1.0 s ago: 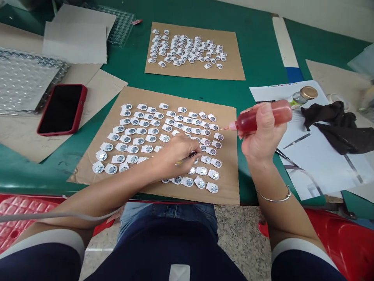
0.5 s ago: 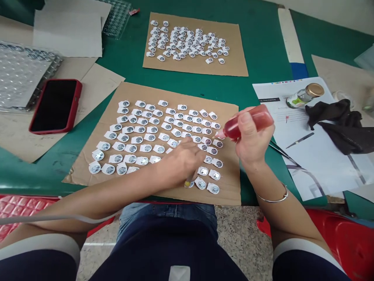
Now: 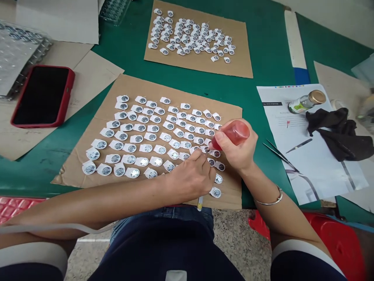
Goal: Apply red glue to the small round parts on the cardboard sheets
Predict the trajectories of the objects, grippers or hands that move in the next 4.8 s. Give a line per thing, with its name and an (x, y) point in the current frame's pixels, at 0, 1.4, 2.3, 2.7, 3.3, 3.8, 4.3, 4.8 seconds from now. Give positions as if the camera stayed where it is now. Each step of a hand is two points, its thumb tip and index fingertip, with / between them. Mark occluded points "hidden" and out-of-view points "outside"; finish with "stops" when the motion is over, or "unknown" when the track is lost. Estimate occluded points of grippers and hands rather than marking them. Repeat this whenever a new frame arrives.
red glue squeeze bottle: (231, 134) (231, 133) (235, 135) (242, 136) (238, 136) (238, 138) stops
thin metal pick tool with yellow band: (202, 193) (201, 193) (194, 172) (188, 159) (188, 159) (188, 157) (188, 152) (188, 152)
left hand: (209, 170)/(205, 173) (206, 167)/(205, 171) (200, 162)/(203, 166) (200, 156)/(204, 158) (199, 156)/(204, 158) (200, 155)/(204, 157) (200, 152)/(205, 155) (202, 152)/(204, 155)
right hand: (214, 134)/(223, 131) (215, 131)/(223, 129) (215, 136)/(227, 131) (223, 135)/(231, 133) (219, 134)/(229, 132) (218, 137)/(229, 133) stops

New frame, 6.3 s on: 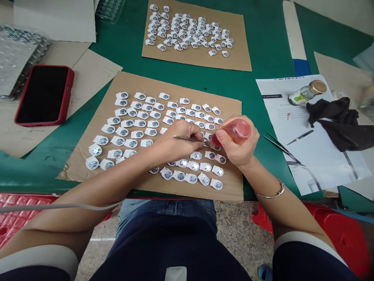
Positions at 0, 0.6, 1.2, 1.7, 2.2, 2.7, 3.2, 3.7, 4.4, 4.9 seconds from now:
red glue squeeze bottle: (234, 133) (279, 110) (290, 119) (278, 123) (245, 129) (242, 129) (243, 128) (244, 126) (247, 128) (247, 131)
thin metal pick tool with yellow band: (188, 139) (185, 136) (199, 152) (200, 159) (208, 186) (207, 186) (207, 186) (207, 185) (204, 180) (202, 179)
left hand: (201, 144)/(202, 146) (201, 141)/(202, 141) (211, 151)/(214, 153) (213, 153)/(215, 157) (220, 161)/(214, 168) (219, 161)/(213, 168) (218, 161)/(212, 169) (217, 161)/(212, 169) (216, 160)/(211, 167) (211, 160)/(209, 167)
right hand: (215, 133)/(224, 127) (301, 92)/(274, 101) (301, 109)/(284, 103) (276, 114)/(278, 107) (227, 127)/(235, 125) (226, 127)/(233, 126) (226, 125)/(234, 126) (229, 122)/(236, 124) (229, 127)/(240, 126) (226, 133)/(239, 126)

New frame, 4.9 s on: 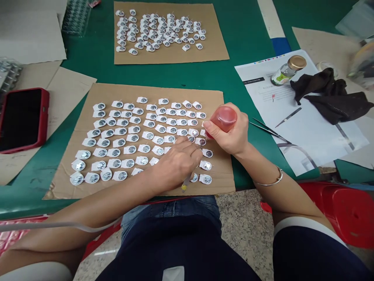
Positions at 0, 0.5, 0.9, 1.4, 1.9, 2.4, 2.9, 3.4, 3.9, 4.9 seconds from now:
red glue squeeze bottle: (221, 122) (225, 121) (223, 120) (222, 123) (221, 124) (221, 124) (220, 125) (224, 122) (238, 125) (213, 133)
thin metal pick tool with yellow band: (188, 177) (186, 175) (185, 173) (182, 162) (178, 156) (178, 153) (176, 148) (177, 147) (172, 160) (189, 203)
left hand: (194, 157)/(194, 165) (192, 156)/(193, 162) (189, 157)/(193, 161) (193, 152)/(196, 156) (194, 150)/(195, 152) (191, 149)/(195, 151) (194, 146)/(196, 146) (193, 146)/(196, 146) (188, 158)/(189, 161) (198, 173)/(195, 177)
right hand: (201, 128)/(213, 118) (207, 123)/(216, 119) (203, 125)/(215, 120) (203, 127)/(214, 120) (202, 128)/(212, 123) (202, 129)/(212, 123) (201, 130)/(211, 124) (207, 125)/(215, 120) (224, 124)/(220, 115) (195, 138)/(203, 132)

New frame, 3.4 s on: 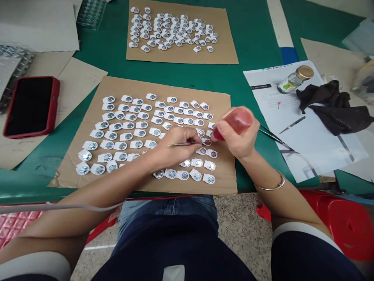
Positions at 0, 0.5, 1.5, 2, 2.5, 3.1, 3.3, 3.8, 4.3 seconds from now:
red glue squeeze bottle: (234, 123) (249, 127) (222, 133) (221, 133) (221, 131) (223, 130) (224, 130) (224, 131) (232, 130)
thin metal pick tool with yellow band: (183, 144) (179, 156) (193, 200) (194, 199) (193, 199) (190, 194) (186, 186) (183, 176) (180, 165)
left hand: (200, 144)/(202, 145) (195, 156)/(196, 159) (203, 172)/(199, 175) (204, 171)/(200, 175) (202, 169)/(199, 175) (201, 166)/(197, 175) (196, 164)/(192, 175) (192, 164)/(194, 169) (194, 158)/(195, 163)
right hand: (217, 125)/(224, 121) (235, 125)/(231, 116) (205, 136)/(212, 132) (204, 137)/(212, 131) (205, 133)/(212, 129) (206, 131)/(214, 128) (207, 132)/(216, 128) (205, 137)/(216, 129) (212, 132)/(220, 129)

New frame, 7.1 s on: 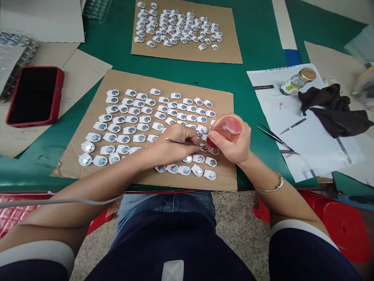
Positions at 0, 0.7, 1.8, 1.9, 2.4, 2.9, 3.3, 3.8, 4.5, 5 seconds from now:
red glue squeeze bottle: (225, 132) (273, 113) (247, 119) (238, 122) (228, 125) (229, 124) (230, 122) (232, 121) (233, 121) (230, 124)
thin metal pick tool with yellow band: (181, 143) (179, 136) (193, 176) (194, 182) (196, 188) (196, 188) (196, 189) (196, 187) (194, 183) (196, 179)
left hand: (197, 148)/(198, 150) (199, 144)/(199, 145) (208, 161)/(207, 168) (207, 164)/(205, 171) (211, 165)/(207, 171) (210, 165)/(208, 170) (210, 165)/(207, 172) (207, 164)/(207, 172) (204, 163)/(205, 171) (207, 162)/(206, 169)
right hand: (206, 136)/(215, 129) (271, 102)/(257, 112) (235, 117)/(235, 117) (223, 124)/(227, 120) (211, 128)/(219, 122) (213, 125)/(219, 121) (214, 124)/(220, 120) (215, 123)/(222, 119) (216, 124)/(223, 120) (212, 131)/(220, 123)

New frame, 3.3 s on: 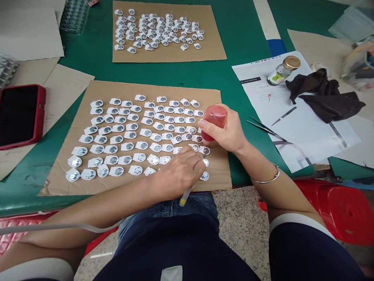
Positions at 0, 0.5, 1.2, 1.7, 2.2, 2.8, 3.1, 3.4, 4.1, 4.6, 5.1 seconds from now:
red glue squeeze bottle: (214, 122) (216, 120) (216, 120) (214, 123) (260, 130) (279, 150) (278, 149) (274, 153) (243, 153) (237, 153) (237, 153)
thin metal pick tool with yellow band: (187, 193) (187, 191) (185, 187) (187, 183) (186, 153) (187, 148) (184, 147) (185, 150) (185, 140) stops
left hand: (200, 167)/(198, 174) (197, 166)/(198, 174) (194, 165)/(196, 173) (197, 164)/(197, 171) (198, 153)/(201, 156) (197, 150)/(200, 153) (199, 153)/(199, 154) (201, 155)/(201, 156) (202, 152)/(199, 152) stops
right hand: (197, 125)/(205, 120) (198, 124)/(207, 119) (199, 125)/(207, 119) (196, 133)/(205, 123) (240, 128)/(243, 122) (294, 144)/(283, 134) (291, 146)/(285, 134) (289, 149)/(278, 141) (232, 152)/(239, 143) (221, 151)/(232, 142) (222, 151)/(232, 143)

